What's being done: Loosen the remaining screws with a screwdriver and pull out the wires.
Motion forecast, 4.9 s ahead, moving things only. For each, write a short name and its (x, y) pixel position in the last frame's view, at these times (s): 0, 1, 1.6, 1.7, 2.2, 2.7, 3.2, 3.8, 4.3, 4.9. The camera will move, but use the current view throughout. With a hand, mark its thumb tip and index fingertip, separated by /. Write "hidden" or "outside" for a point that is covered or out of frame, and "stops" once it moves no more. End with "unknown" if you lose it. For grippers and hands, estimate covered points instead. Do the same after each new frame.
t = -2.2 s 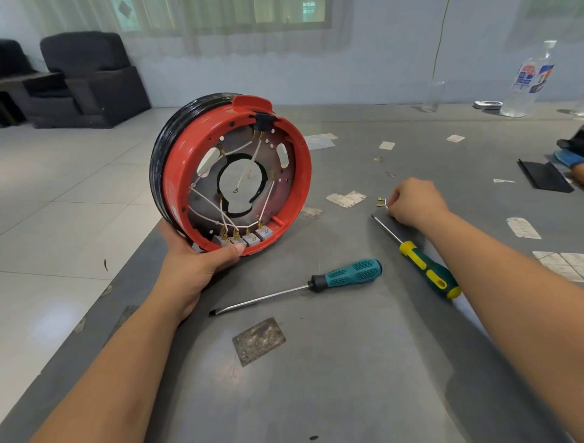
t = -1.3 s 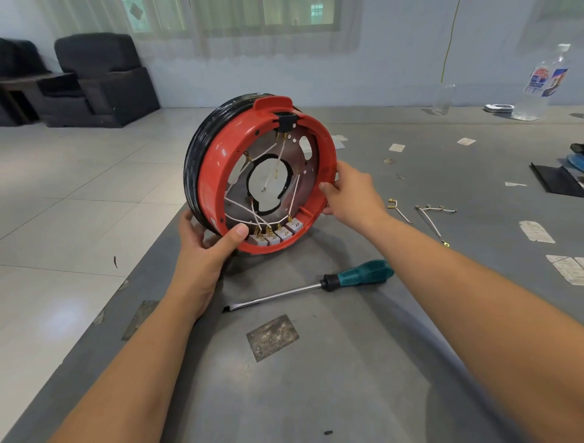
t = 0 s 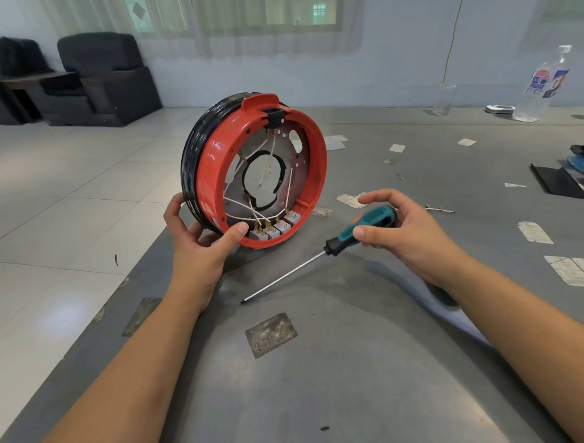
teal-handled screwdriver: (334, 246) (362, 194) (348, 176) (347, 177) (324, 163) (331, 182) (343, 205) (345, 221) (345, 221) (348, 216)
left hand: (247, 227)/(195, 192) (260, 237)/(195, 188) (260, 236)/(193, 189) (259, 236)/(191, 189) (259, 237)/(194, 188) (256, 237)/(192, 189) stops
right hand: (355, 236)/(357, 207) (387, 171)/(405, 160) (369, 154)/(394, 135) (366, 155)/(390, 133) (334, 135)/(353, 105) (342, 162)/(370, 132) (363, 196)/(396, 169) (361, 223)/(397, 191) (367, 221)/(403, 191) (369, 213)/(405, 188)

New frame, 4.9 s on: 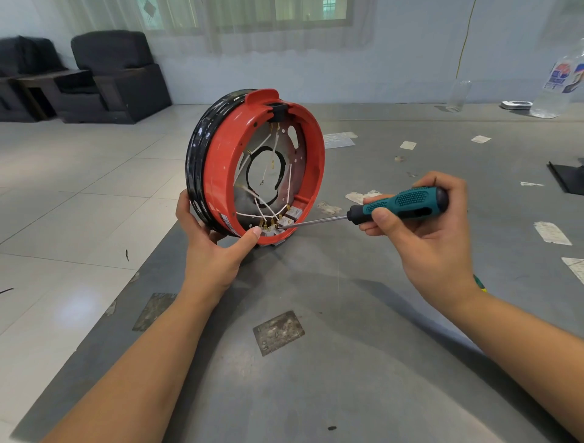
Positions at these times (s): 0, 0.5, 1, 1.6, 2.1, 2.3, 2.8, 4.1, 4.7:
red and black round cooker housing: (255, 167) (245, 165) (247, 166) (240, 165) (244, 165) (245, 165) (252, 165) (256, 165) (256, 167)
teal-handled screwdriver: (358, 215) (348, 218) (359, 206) (359, 228) (323, 290) (324, 290) (324, 302) stops
long white wire with terminals: (256, 197) (256, 197) (256, 197) (256, 197) (256, 197) (256, 197) (256, 197) (276, 186) (371, 215)
left hand: (263, 231)/(198, 185) (254, 226)/(187, 186) (255, 227)/(189, 187) (246, 226)/(186, 191) (248, 226)/(189, 190) (249, 227)/(191, 189) (251, 230)/(196, 188) (255, 230)/(199, 186) (255, 233)/(200, 187)
right hand: (379, 211)/(417, 186) (367, 229)/(398, 205) (386, 202)/(424, 179) (384, 210)/(410, 195) (348, 297)/(341, 277) (347, 300)/(339, 280) (291, 212)/(290, 211) (290, 214)/(285, 194) (368, 226)/(355, 224)

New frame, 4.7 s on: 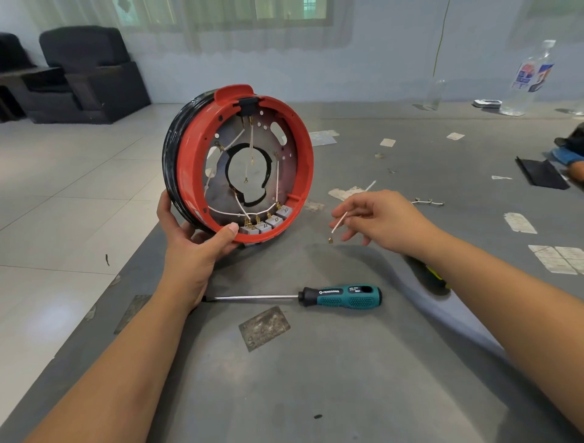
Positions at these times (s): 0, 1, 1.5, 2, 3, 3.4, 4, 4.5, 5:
teal-handled screwdriver: (308, 297) (308, 297) (308, 297) (311, 293) (331, 219) (350, 188) (343, 189) (325, 166) (339, 188)
long white wire with terminals: (350, 209) (401, 215) (398, 214) (392, 212) stops
right hand: (349, 221)/(337, 219) (389, 209)/(409, 207) (343, 226)/(350, 225) (327, 304)/(320, 283) (360, 206)/(372, 191) (384, 177)/(400, 167) (373, 171)/(389, 165) (339, 131)/(362, 122) (358, 166)/(391, 158)

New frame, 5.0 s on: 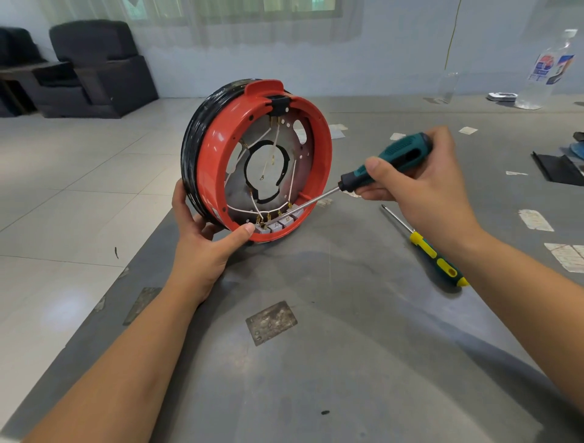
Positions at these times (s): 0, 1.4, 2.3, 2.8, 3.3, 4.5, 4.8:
red and black round cooker housing: (256, 162) (234, 156) (235, 157) (240, 157) stops
teal-handled screwdriver: (349, 182) (338, 224) (319, 280) (317, 290) stops
short white wire with terminal: (255, 206) (255, 206) (255, 206) (255, 206) (250, 219) (330, 198) (393, 185)
left hand: (255, 229)/(192, 175) (242, 220)/(178, 180) (240, 222)/(179, 180) (242, 223)/(182, 179) stops
right hand: (369, 159)/(404, 150) (368, 228)/(398, 214) (345, 285)/(357, 263) (334, 291)/(332, 277) (248, 209)/(247, 213) (336, 203)/(336, 205) (400, 192)/(395, 197)

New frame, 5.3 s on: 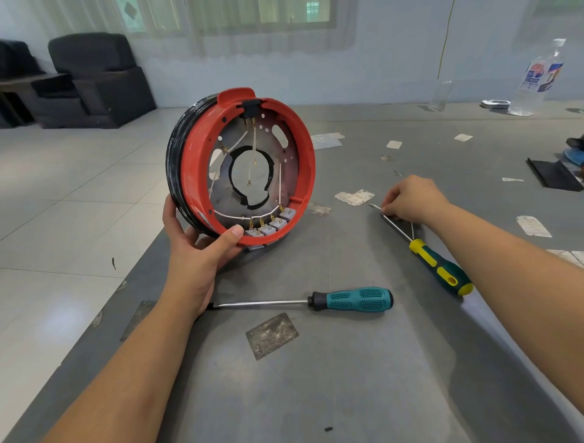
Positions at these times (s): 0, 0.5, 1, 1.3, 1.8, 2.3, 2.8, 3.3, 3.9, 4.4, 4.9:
red and black round cooker housing: (241, 169) (241, 169) (253, 173) (262, 172) (254, 172) stops
teal-handled screwdriver: (318, 301) (318, 301) (318, 301) (318, 301) (318, 301) (318, 301) (317, 300) (323, 242) (329, 238) (347, 210) (362, 180)
left hand: (244, 233)/(185, 190) (243, 233)/(185, 190) (235, 227)/(187, 193) (259, 245)/(199, 185) (258, 249)/(203, 194) (258, 252)/(196, 192) stops
right hand: (385, 209)/(384, 211) (362, 192)/(362, 197) (308, 201)/(310, 192) (306, 214)/(313, 201) (295, 216)/(304, 204) (288, 221)/(294, 216) (341, 323)/(334, 292) (345, 232)/(344, 213) (337, 228)/(357, 207) (358, 195)/(383, 176) (373, 166)/(410, 140)

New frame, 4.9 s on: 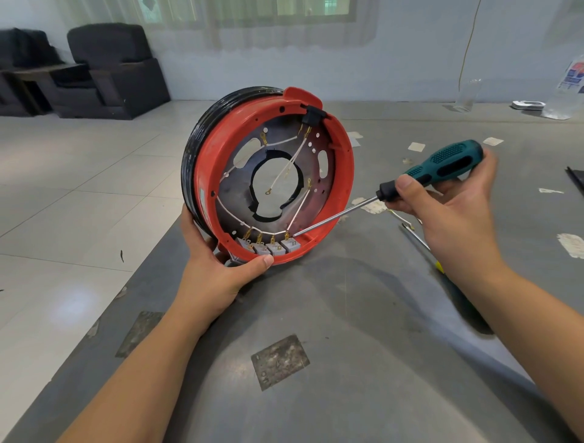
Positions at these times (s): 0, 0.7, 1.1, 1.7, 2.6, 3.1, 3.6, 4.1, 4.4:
red and black round cooker housing: (267, 177) (270, 178) (271, 178) (270, 177) (250, 173) (247, 173) (254, 174) (261, 175) (261, 175)
teal-handled screwdriver: (388, 191) (355, 170) (350, 168) (352, 185) (365, 223) (368, 226) (365, 197) (345, 171) (327, 159)
left hand: (269, 261)/(201, 197) (271, 262)/(201, 198) (274, 262)/(203, 195) (275, 258)/(202, 193) (263, 248)/(193, 194) (262, 247)/(192, 194) (269, 253)/(194, 193) (274, 258)/(195, 191) (275, 257)/(195, 193)
right hand: (404, 176)/(448, 147) (356, 152)/(404, 106) (348, 149)/(397, 96) (351, 174)/(408, 125) (376, 231)/(450, 191) (385, 237)/(453, 201) (379, 186)/(438, 151) (344, 149)/(391, 107) (318, 132)/(367, 82)

